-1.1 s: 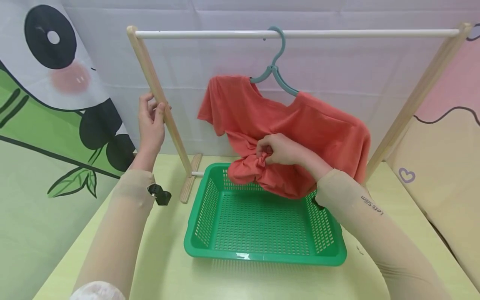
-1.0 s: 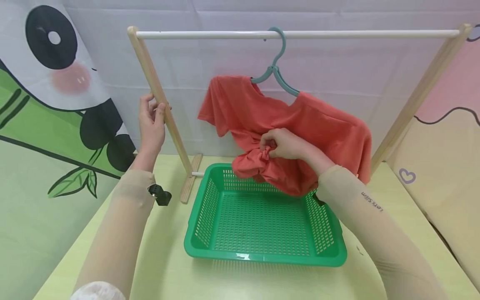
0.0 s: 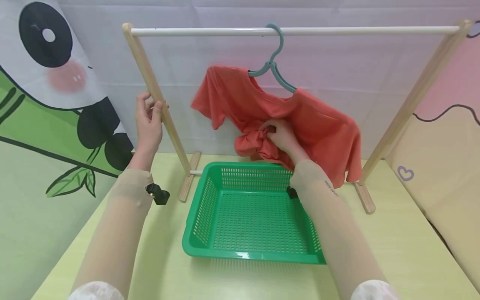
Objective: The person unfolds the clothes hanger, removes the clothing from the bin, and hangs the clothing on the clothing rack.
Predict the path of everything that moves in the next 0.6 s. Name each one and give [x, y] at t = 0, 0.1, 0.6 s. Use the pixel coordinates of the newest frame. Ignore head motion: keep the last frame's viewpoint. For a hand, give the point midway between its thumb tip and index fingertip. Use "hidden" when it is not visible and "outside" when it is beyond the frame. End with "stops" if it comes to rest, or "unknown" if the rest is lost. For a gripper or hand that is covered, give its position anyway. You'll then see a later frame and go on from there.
right hand: [256, 131] [255, 136] [251, 147]

